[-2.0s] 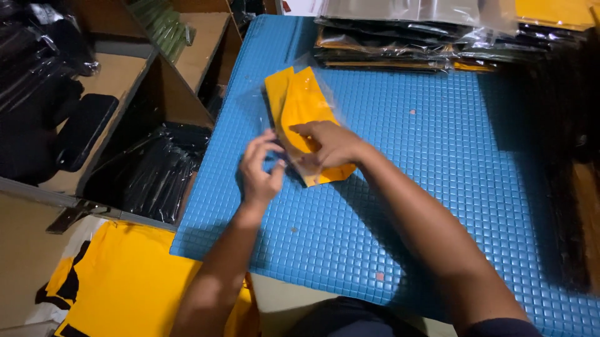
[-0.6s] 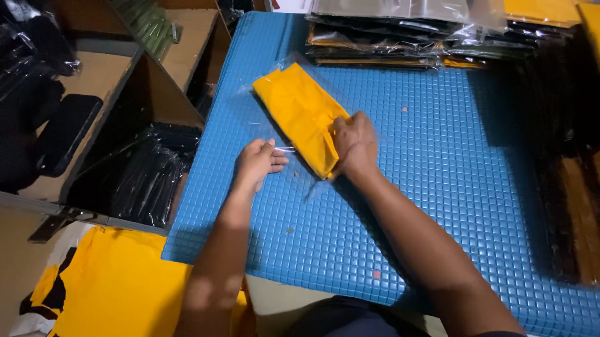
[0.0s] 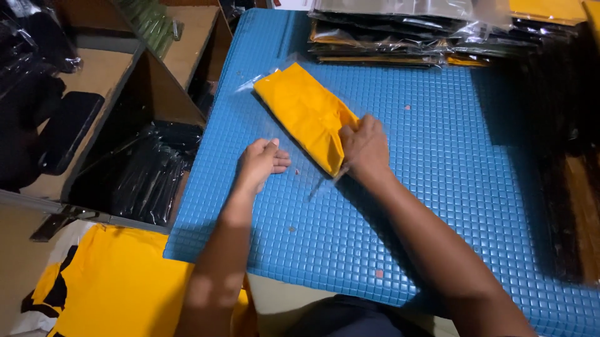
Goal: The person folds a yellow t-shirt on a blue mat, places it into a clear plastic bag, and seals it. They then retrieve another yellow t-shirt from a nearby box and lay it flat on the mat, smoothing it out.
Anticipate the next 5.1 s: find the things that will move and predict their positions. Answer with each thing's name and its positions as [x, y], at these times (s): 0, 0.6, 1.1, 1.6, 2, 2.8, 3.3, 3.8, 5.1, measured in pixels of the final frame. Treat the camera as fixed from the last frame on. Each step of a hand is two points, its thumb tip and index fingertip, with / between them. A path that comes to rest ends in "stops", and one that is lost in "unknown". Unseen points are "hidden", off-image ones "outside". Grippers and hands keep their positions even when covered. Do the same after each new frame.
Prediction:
folded yellow t-shirt: [306, 116] [309, 118] [308, 121] [312, 121] [310, 118] [392, 181] [400, 196] [396, 190] [396, 179]
clear plastic bag: [300, 120] [303, 120] [302, 123] [305, 123] [305, 120] [385, 182] [396, 196] [392, 189] [390, 180]
left hand: [274, 139]/[280, 148] [272, 137]/[278, 147] [275, 140]/[281, 147] [267, 130]/[273, 138] [246, 108]/[251, 113] [331, 153]/[333, 149] [320, 146]/[324, 149] [320, 138]/[307, 128] [328, 156]/[330, 164]
right hand: [343, 141]/[350, 138] [313, 145]/[307, 152] [306, 142]/[300, 125] [295, 114]/[285, 94] [269, 110]/[260, 95] [342, 180]/[337, 144] [350, 189]/[333, 148] [382, 164]/[380, 140] [384, 146]/[386, 144]

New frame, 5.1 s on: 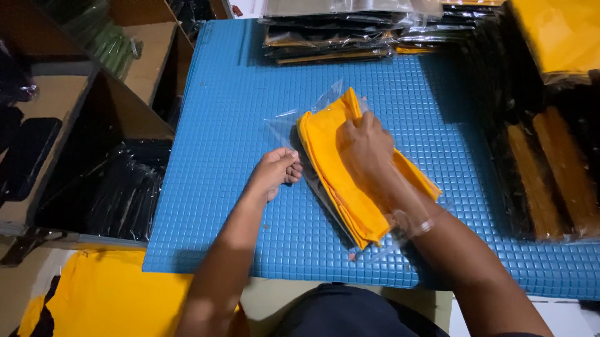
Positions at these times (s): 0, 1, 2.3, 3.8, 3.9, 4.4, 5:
folded yellow t-shirt: [361, 167] [349, 159] [335, 155] [320, 142] stops
clear plastic bag: [356, 168] [348, 161] [334, 155] [318, 140] stops
left hand: [296, 153]/[299, 161] [290, 148]/[295, 149] [269, 120]/[265, 121] [285, 166]/[282, 176] [287, 174]/[283, 183] [298, 187]/[287, 190] [323, 223]/[283, 177]
right hand: [346, 136]/[348, 135] [308, 163]/[277, 135] [300, 178]/[299, 141] [309, 206]/[287, 186] [310, 207]/[288, 188] [312, 202]/[313, 163] [322, 208]/[305, 176]

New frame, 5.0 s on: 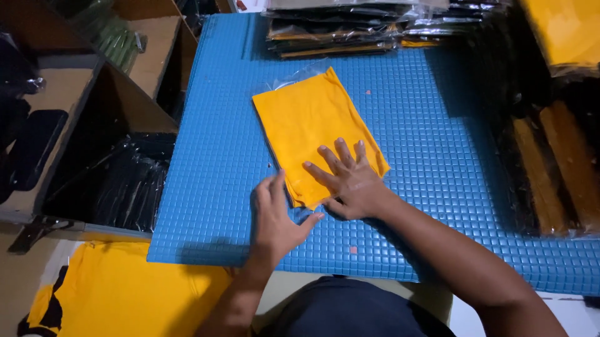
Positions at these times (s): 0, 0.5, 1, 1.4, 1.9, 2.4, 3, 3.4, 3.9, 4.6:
folded yellow t-shirt: [319, 136] [316, 132] [304, 119] [302, 120] [294, 118] [298, 128] [295, 129] [302, 130] stops
clear plastic bag: [318, 135] [315, 132] [307, 126] [304, 127] [297, 124] [299, 134] [297, 135] [303, 134] [309, 131] [309, 129]
left hand: [322, 215]/[282, 169] [307, 205]/[306, 180] [306, 204]/[304, 180] [316, 195]/[318, 170] [314, 194]/[318, 167] [280, 193]/[286, 177] [334, 194]/[336, 168] [344, 114]/[337, 99] [339, 94]/[336, 82] [339, 90]/[333, 74]
right hand: [321, 201]/[304, 168] [313, 185]/[300, 159] [302, 167]/[292, 144] [312, 177]/[303, 143] [309, 158]/[292, 134] [330, 209]/[329, 197] [346, 175]/[355, 177] [340, 182]/[346, 185] [341, 186]/[343, 186] [343, 185]/[348, 185]

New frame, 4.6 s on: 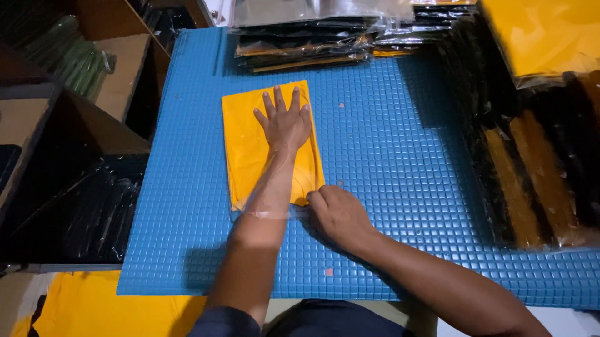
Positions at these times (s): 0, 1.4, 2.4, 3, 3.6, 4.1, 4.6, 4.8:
folded yellow t-shirt: [272, 144] [270, 147] [264, 150] [264, 148] [266, 150] [262, 152] [264, 155] [263, 158]
clear plastic bag: [273, 150] [270, 155] [264, 158] [262, 159] [264, 160] [267, 160] [266, 164] [266, 166]
left hand: [304, 106]/[298, 90] [313, 186]/[314, 153] [303, 209]/[303, 178] [272, 209]/[276, 192] [293, 211]/[296, 200] [249, 221]/[246, 212] [236, 185]/[226, 160] [237, 185]/[227, 175]
right hand: [311, 206]/[317, 205] [321, 203]/[329, 205] [307, 229]/[312, 203] [310, 233]/[307, 187] [310, 225]/[303, 189] [306, 179]/[306, 167] [287, 199]/[295, 143] [295, 203]/[304, 146]

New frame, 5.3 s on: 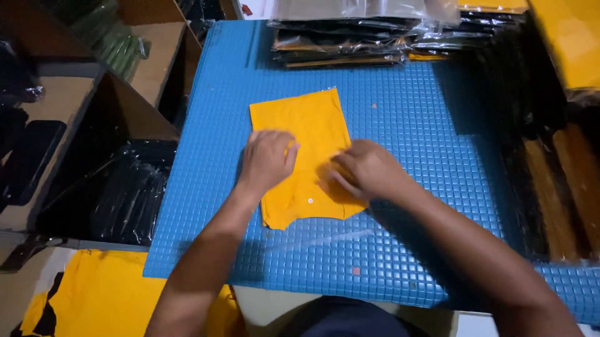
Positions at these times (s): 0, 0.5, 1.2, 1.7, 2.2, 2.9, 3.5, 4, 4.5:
folded yellow t-shirt: [304, 157] [308, 162] [308, 162] [309, 162] [307, 160] [302, 156] [302, 160] [306, 160] [312, 172]
clear plastic bag: [306, 167] [310, 171] [310, 172] [311, 171] [309, 169] [304, 165] [304, 168] [308, 169] [317, 182]
left hand: [297, 147]/[295, 141] [300, 128]/[294, 104] [300, 131]/[281, 106] [295, 132]/[277, 107] [297, 151]/[286, 129] [295, 183]/[290, 160] [308, 223]/[270, 182] [293, 235]/[260, 203] [304, 244]/[281, 216]
right hand: [331, 177]/[336, 164] [298, 144]/[297, 111] [310, 123]/[329, 91] [312, 120]/[329, 88] [297, 142]/[296, 114] [326, 175]/[321, 138] [332, 230]/[343, 166] [344, 224]/[363, 170] [367, 207]/[378, 191]

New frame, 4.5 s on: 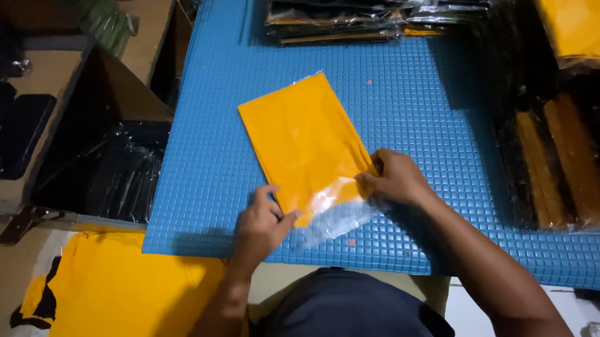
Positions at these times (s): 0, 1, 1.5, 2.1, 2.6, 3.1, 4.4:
folded yellow t-shirt: [306, 148] [330, 142] stops
clear plastic bag: [311, 157] [341, 144] stops
left hand: [299, 218]/[276, 191] [313, 126]/[323, 88] [309, 121]/[293, 94] [282, 129]/[259, 108] [312, 137]/[321, 112] [312, 108]/[310, 84] [284, 131]/[267, 115]
right hand: [360, 181]/[371, 166] [317, 129]/[325, 91] [331, 159]/[366, 111] [377, 185]/[408, 130] [319, 193]/[310, 155] [323, 199]/[306, 170] [378, 129]/[403, 106]

